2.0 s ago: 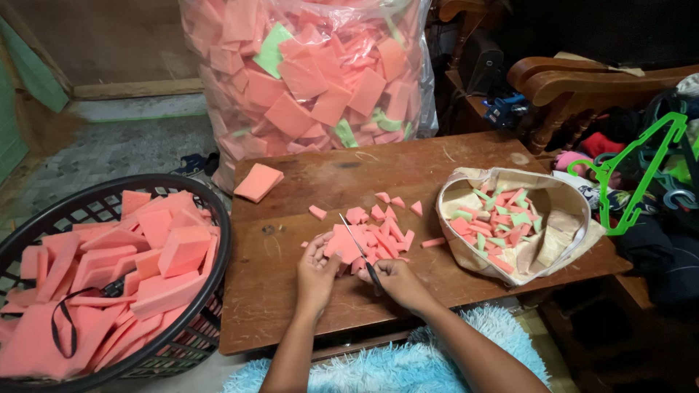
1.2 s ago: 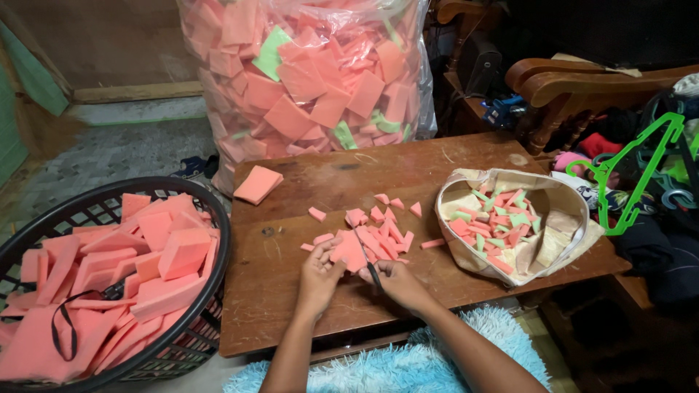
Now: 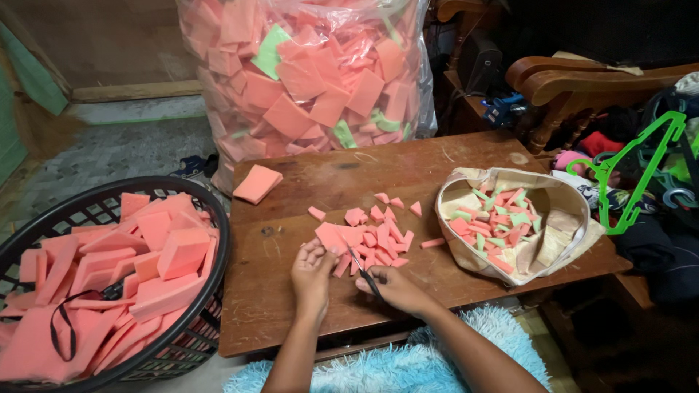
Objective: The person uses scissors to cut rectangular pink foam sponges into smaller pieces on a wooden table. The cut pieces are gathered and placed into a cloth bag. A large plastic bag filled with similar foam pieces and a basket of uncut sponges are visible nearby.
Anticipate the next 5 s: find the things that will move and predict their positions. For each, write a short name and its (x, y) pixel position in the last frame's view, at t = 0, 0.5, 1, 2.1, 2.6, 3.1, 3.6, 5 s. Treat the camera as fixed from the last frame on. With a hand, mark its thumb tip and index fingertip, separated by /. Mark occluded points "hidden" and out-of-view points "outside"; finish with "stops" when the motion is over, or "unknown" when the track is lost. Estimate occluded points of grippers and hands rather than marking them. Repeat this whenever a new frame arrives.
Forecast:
partly cut pink foam piece: (335, 238) (332, 239) (341, 243) (353, 249) (331, 244) (330, 237) (338, 244) (341, 251)
left hand: (332, 251)/(324, 239) (331, 252)/(316, 230) (339, 254)/(327, 232) (349, 261)/(342, 239) (331, 253)/(321, 235) (326, 248)/(318, 237) (332, 252)/(328, 238) (335, 258)/(334, 245)
right hand: (358, 283)/(364, 290) (354, 284)/(374, 292) (354, 278)/(361, 288) (358, 271)/(364, 283) (365, 264)/(363, 280) (357, 284)/(371, 293) stops

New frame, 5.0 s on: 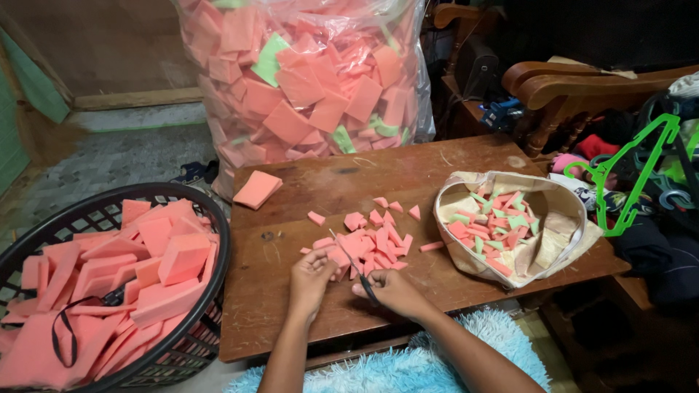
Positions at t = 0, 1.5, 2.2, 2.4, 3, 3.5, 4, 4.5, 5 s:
black-handled scissors: (359, 272) (406, 241) (409, 224) (407, 223) (399, 232) (395, 242) (390, 245) (392, 248) (402, 239)
pink foam rectangle: (258, 187) (258, 187) (262, 186) (262, 186) (284, 200) (302, 230) (303, 232) (295, 212) (344, 238)
pink foam rectangle: (260, 193) (260, 193) (266, 191) (266, 190) (287, 202) (307, 236) (313, 241) (293, 234) (293, 234)
left hand: (336, 262)/(335, 248) (325, 254)/(310, 234) (271, 216)/(246, 190) (275, 215)/(252, 190) (282, 220)/(277, 213) (307, 245)/(294, 237) (295, 250)/(290, 245) (286, 230)/(277, 222) (339, 251)/(333, 241)
right hand: (354, 288)/(372, 297) (399, 252)/(409, 255) (400, 238)/(404, 242) (401, 239)/(401, 239) (393, 246)/(397, 246) (392, 262)/(399, 260) (388, 267)/(399, 267) (385, 265)/(391, 269) (400, 249)/(390, 252)

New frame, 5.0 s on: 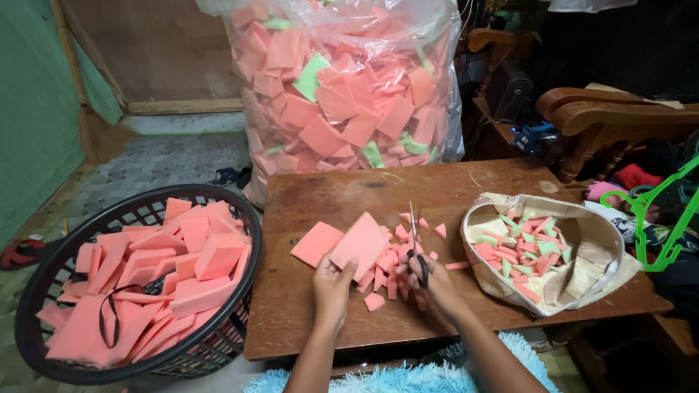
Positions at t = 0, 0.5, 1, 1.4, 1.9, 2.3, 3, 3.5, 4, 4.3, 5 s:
black-handled scissors: (416, 250) (417, 251) (390, 275) (386, 272) (383, 273) (389, 271) (392, 268) (389, 269) (392, 265) (398, 265) (401, 261)
pink foam rectangle: (359, 246) (365, 249) (340, 237) (350, 242) (348, 242) (358, 247) (361, 250) (361, 251) (364, 255) (369, 259) (348, 253)
left hand: (353, 258)/(349, 248) (360, 261)/(349, 249) (342, 254)/(343, 246) (353, 258)/(355, 252) (350, 258)/(336, 237) (360, 266)/(353, 241) (367, 270)/(359, 239) (363, 268)/(357, 239) (368, 273)/(365, 243) (374, 280)/(373, 249) (343, 262)/(341, 245)
right hand: (414, 260)/(403, 262) (413, 263)/(402, 262) (388, 289)/(383, 289) (383, 287)/(381, 290) (379, 289)/(387, 297) (385, 285)/(384, 292) (389, 281)/(387, 288) (387, 282)/(386, 289) (387, 279)/(388, 290) (395, 275)/(390, 287) (400, 268)/(392, 283)

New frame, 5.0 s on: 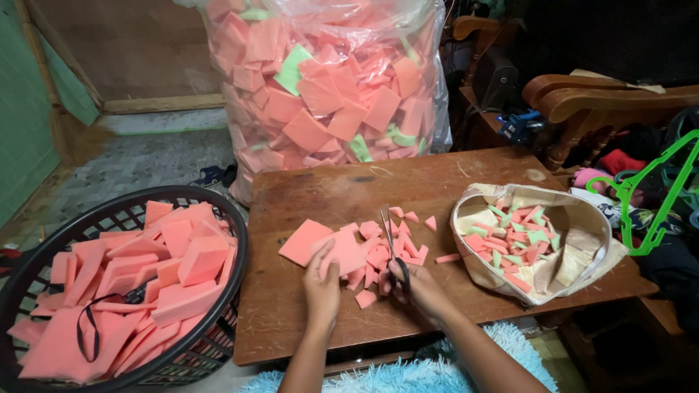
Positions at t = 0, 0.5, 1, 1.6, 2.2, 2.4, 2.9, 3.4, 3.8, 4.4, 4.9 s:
black-handled scissors: (394, 257) (376, 278) (372, 276) (372, 275) (372, 274) (377, 272) (376, 270) (377, 266) (379, 263) (385, 259) (378, 273)
pink foam rectangle: (340, 252) (330, 242) (339, 244) (341, 245) (342, 246) (351, 252) (350, 252) (355, 255) (355, 258) (358, 261) (333, 246)
left hand: (335, 261)/(333, 243) (334, 255)/(324, 237) (344, 259)/(334, 239) (346, 262)/(335, 238) (348, 261)/(337, 238) (358, 268)/(350, 242) (356, 266)/(348, 241) (360, 269)/(354, 243) (363, 273)/(359, 246) (361, 272)/(360, 250) (331, 253)/(322, 239)
right hand: (393, 264)/(386, 280) (376, 294)/(376, 300) (372, 293)/(373, 298) (373, 292)/(376, 299) (373, 291)/(377, 298) (377, 286)/(375, 292) (375, 286)/(376, 292) (376, 282)/(377, 289) (378, 279)/(378, 287) (384, 269)/(384, 285) (378, 283)/(372, 291)

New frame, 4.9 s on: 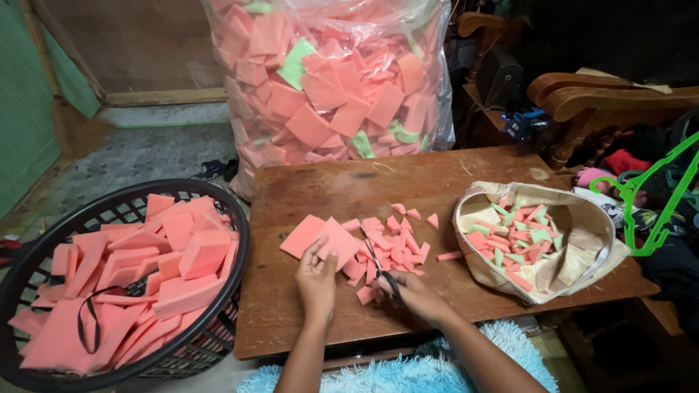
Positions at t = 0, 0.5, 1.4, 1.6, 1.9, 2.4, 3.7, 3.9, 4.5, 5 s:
black-handled scissors: (381, 271) (376, 275) (375, 273) (377, 269) (374, 271) (379, 265) (391, 260) (382, 273) (392, 259) (389, 270)
pink foam rectangle: (336, 243) (347, 242) (351, 239) (359, 241) (354, 240) (364, 246) (344, 240) (339, 240) (339, 238) (363, 240)
left hand: (335, 251)/(326, 236) (350, 260)/(344, 237) (347, 258)/(335, 234) (355, 261)/(344, 235) (353, 259)/(341, 235) (361, 264)/(351, 238) (340, 255)/(330, 239) (329, 249)/(322, 237) (333, 250)/(319, 235) (355, 251)/(347, 234)
right hand: (381, 281)/(375, 290) (375, 291)/(377, 297) (376, 288)/(378, 295) (378, 284)/(380, 293) (372, 285)/(376, 295) (375, 278)/(376, 289) (388, 269)/(388, 284) (378, 286)/(384, 295) (390, 272)/(390, 280) (384, 282)/(387, 291)

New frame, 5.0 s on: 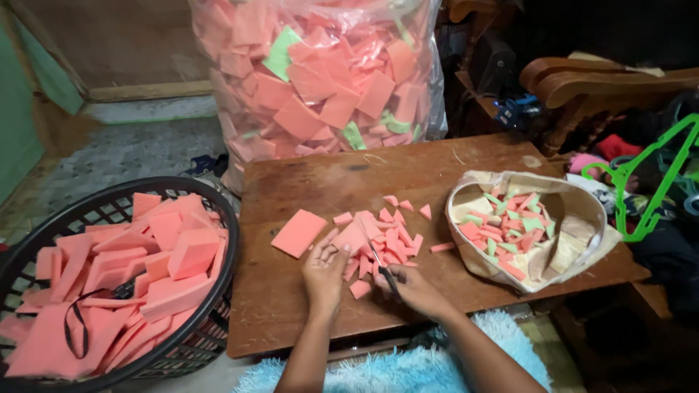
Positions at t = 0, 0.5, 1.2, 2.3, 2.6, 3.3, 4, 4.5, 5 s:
pink foam rectangle: (355, 236) (360, 239) (362, 240) (371, 249) (355, 242) (356, 248) (365, 257) stops
left hand: (347, 247)/(338, 231) (345, 248)/(347, 244) (347, 250)/(349, 244) (356, 257)/(359, 249) (344, 250)/(344, 245) (351, 254)/(351, 248) (361, 260)/(363, 253) stops
right hand: (376, 278)/(380, 287) (382, 285)/(388, 293) (383, 287)/(388, 294) (387, 279)/(390, 290) (389, 275)/(391, 286) (379, 293)/(390, 300) (381, 290)/(387, 297) (380, 290)/(384, 296) (383, 285)/(392, 298)

